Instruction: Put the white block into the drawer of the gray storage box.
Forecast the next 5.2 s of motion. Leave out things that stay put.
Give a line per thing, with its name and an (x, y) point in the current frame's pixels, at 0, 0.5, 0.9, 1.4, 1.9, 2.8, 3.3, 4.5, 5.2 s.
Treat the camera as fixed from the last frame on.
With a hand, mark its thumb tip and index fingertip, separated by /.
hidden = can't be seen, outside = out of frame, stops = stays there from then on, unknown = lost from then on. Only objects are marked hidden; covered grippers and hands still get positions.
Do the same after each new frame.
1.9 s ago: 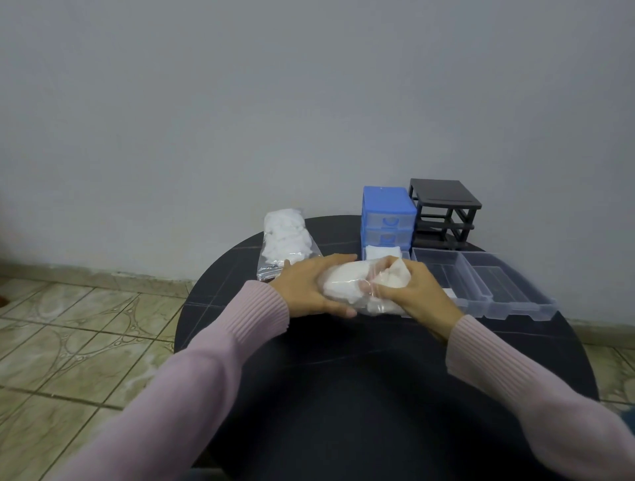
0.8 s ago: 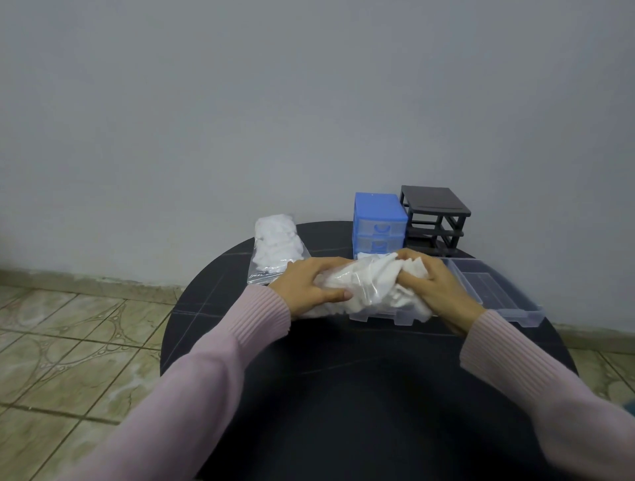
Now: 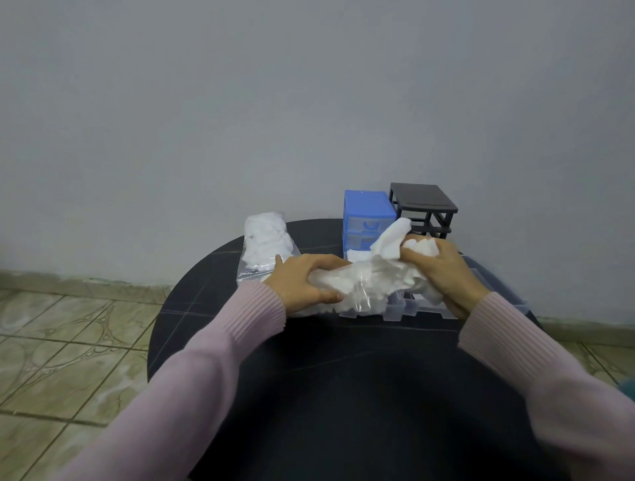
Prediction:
clear plastic bag of white pads: (342, 291) (332, 300) stops
loose bunch of white cotton pads: (407, 262) (394, 266) (387, 262) (390, 255) (393, 258) (391, 262) (400, 263) (392, 266) (403, 256)
neat stack of white square pads: hidden hidden hidden hidden (346, 223) (361, 241) (357, 231) (351, 231) (362, 239)
left hand: (343, 292)/(349, 258) (382, 258)/(376, 244) (362, 241)/(367, 239) (365, 231)/(376, 231) (336, 226)/(328, 211) (364, 227)/(369, 245) (347, 229)/(358, 222) (348, 225)/(351, 223) (372, 233)/(370, 243)
right hand: (389, 250)/(392, 251) (374, 260)/(384, 263) (369, 256)/(373, 251) (376, 247)/(379, 245) (376, 244)/(379, 246) (369, 253)/(364, 228) (384, 243)/(384, 247) (379, 239)/(369, 242) (381, 244)/(384, 234)

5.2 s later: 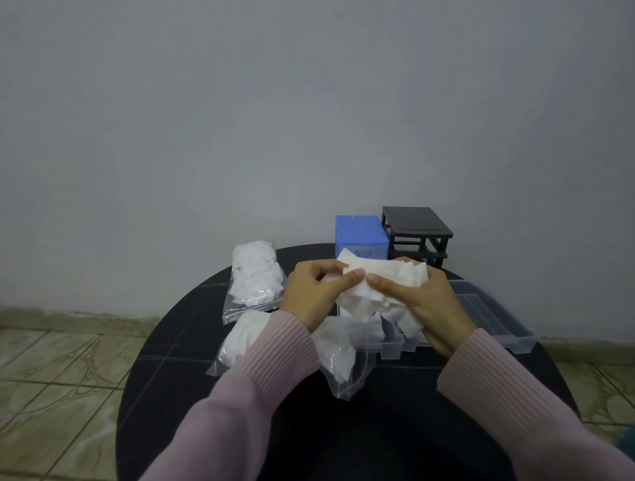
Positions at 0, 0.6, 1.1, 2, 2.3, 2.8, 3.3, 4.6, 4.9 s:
loose bunch of white cotton pads: (397, 292) (393, 300) (400, 297) (407, 293) (412, 293) (410, 287) (404, 289) (413, 282) (410, 288)
neat stack of white square pads: (352, 273) (356, 274) (353, 268) (359, 290) (361, 292) (348, 285) (352, 284) (366, 291) (365, 293)
left hand: (362, 266)/(361, 277) (339, 258)/(348, 265) (338, 256)/(342, 256) (346, 304)/(358, 283) (344, 291)/(365, 279) (336, 283)/(340, 264) (359, 267)/(365, 271) (337, 296)/(362, 282) (359, 263)/(372, 279)
right hand: (372, 280)/(375, 267) (361, 292)/(366, 283) (371, 279)/(371, 266) (377, 282)/(373, 288) (377, 283)/(382, 293) (379, 285)/(378, 272) (376, 283)/(375, 273) (386, 267)/(388, 275) (376, 272)/(382, 282)

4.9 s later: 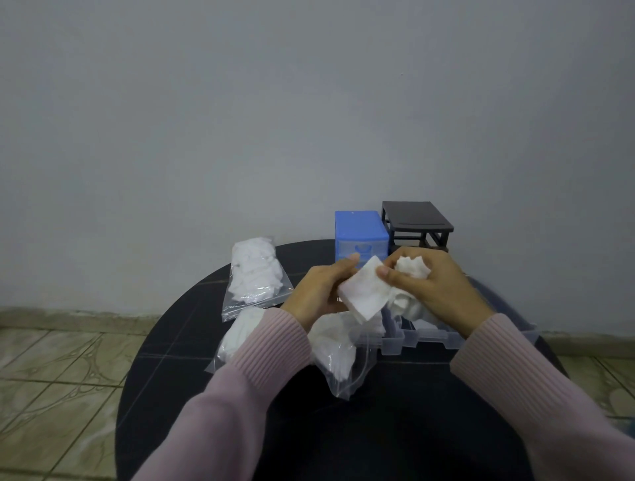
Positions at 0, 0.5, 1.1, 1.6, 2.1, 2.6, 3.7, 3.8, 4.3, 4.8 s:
neat stack of white square pads: (365, 289) (362, 284) (357, 290) (343, 267) (341, 274) (360, 295) (355, 284) (350, 280) (334, 264) (352, 270)
left hand: (358, 259)/(372, 275) (358, 279)/(363, 268) (364, 255)/(371, 275) (348, 257)/(347, 258) (338, 276)/(355, 261) (354, 271)/(372, 280) (343, 275)/(350, 253) (334, 272)/(343, 263) (331, 274)/(350, 250) (369, 264)/(367, 266)
right hand: (376, 268)/(382, 277) (373, 271)/(381, 269) (390, 254)/(386, 244) (389, 257)/(383, 246) (389, 257)/(392, 259) (371, 278)/(383, 281) (371, 272)/(381, 269) (373, 270)/(382, 264) (385, 256)/(391, 245) (372, 269)/(375, 260)

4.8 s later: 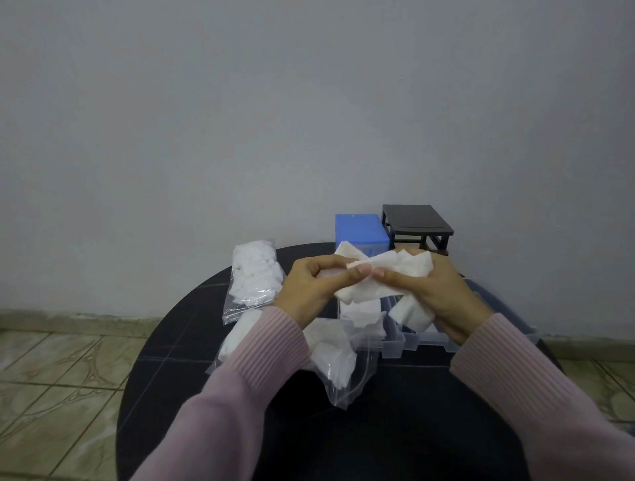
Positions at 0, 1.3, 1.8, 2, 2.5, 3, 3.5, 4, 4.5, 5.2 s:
loose bunch of white cotton pads: (409, 283) (413, 271) (413, 270) (413, 268) (402, 284) (394, 288) (396, 284) (395, 279) (391, 275) (419, 260)
neat stack of white square pads: (352, 273) (367, 273) (366, 275) (359, 272) (359, 273) (345, 272) (336, 268) (334, 268) (339, 272) (326, 268)
left hand: (369, 267)/(368, 269) (387, 289)/(380, 262) (362, 274)/(362, 250) (355, 270)/(348, 248) (361, 265)/(353, 247) (360, 256)/(362, 256) (348, 263)/(346, 257) (330, 271)/(358, 271) (364, 264)/(363, 269) (341, 251)/(344, 253)
right hand: (373, 272)/(375, 263) (379, 256)/(384, 257) (377, 258)/(384, 258) (376, 256)/(387, 254) (364, 263)/(371, 272) (353, 285)/(363, 272) (375, 263)/(377, 253) (379, 251)/(384, 249) (374, 276)/(373, 253) (391, 242)/(388, 255)

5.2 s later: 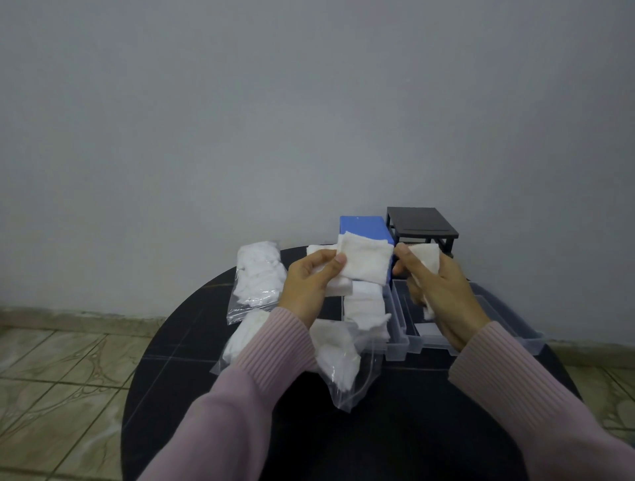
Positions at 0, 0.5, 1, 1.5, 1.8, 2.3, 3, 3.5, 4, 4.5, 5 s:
loose bunch of white cotton pads: (425, 263) (421, 264) (429, 257) (425, 260) (432, 258) (435, 256) (407, 267) (406, 265) (405, 265) (408, 265) (417, 274)
neat stack of white square pads: (331, 270) (334, 271) (326, 270) (337, 272) (342, 276) (340, 274) (366, 290) (370, 288) (348, 274) (351, 281) (361, 287)
left hand: (346, 252)/(349, 254) (346, 248)/(355, 255) (337, 250)/(347, 252) (348, 250)/(358, 251) (362, 249)/(368, 263) (349, 271)/(365, 257) (368, 257)/(388, 267) (369, 260)/(375, 236) (351, 265)/(346, 259) (358, 279)/(353, 262) (355, 262)/(365, 264)
right hand: (397, 244)/(393, 257) (386, 257)/(396, 255) (388, 253)/(396, 250) (391, 251)/(397, 250) (397, 249)/(406, 248) (402, 246)/(408, 240) (371, 266)/(372, 266) (368, 263)/(372, 264) (396, 273)/(391, 244) (372, 276)/(376, 261) (365, 288)/(395, 291)

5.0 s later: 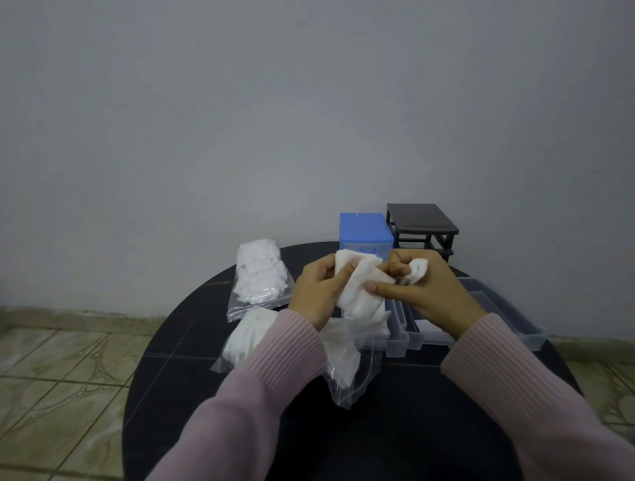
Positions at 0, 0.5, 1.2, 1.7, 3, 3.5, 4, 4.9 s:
loose bunch of white cotton pads: (416, 270) (419, 265) (445, 267) (462, 290) (449, 290) (444, 286) (418, 302) (430, 285)
neat stack of white square pads: (360, 284) (367, 285) (380, 285) (427, 299) (423, 311) (423, 315) (418, 320) (427, 318)
left hand: (354, 259)/(364, 261) (371, 257)/(376, 268) (376, 272)/(358, 249) (352, 275)/(358, 258) (349, 272)/(358, 256) stops
right hand: (364, 285)/(394, 287) (367, 272)/(386, 275) (390, 282)/(437, 285) (435, 297)/(450, 296) (429, 296)/(439, 294) (432, 284)/(442, 292) (415, 300)/(407, 300) (428, 293)/(428, 278)

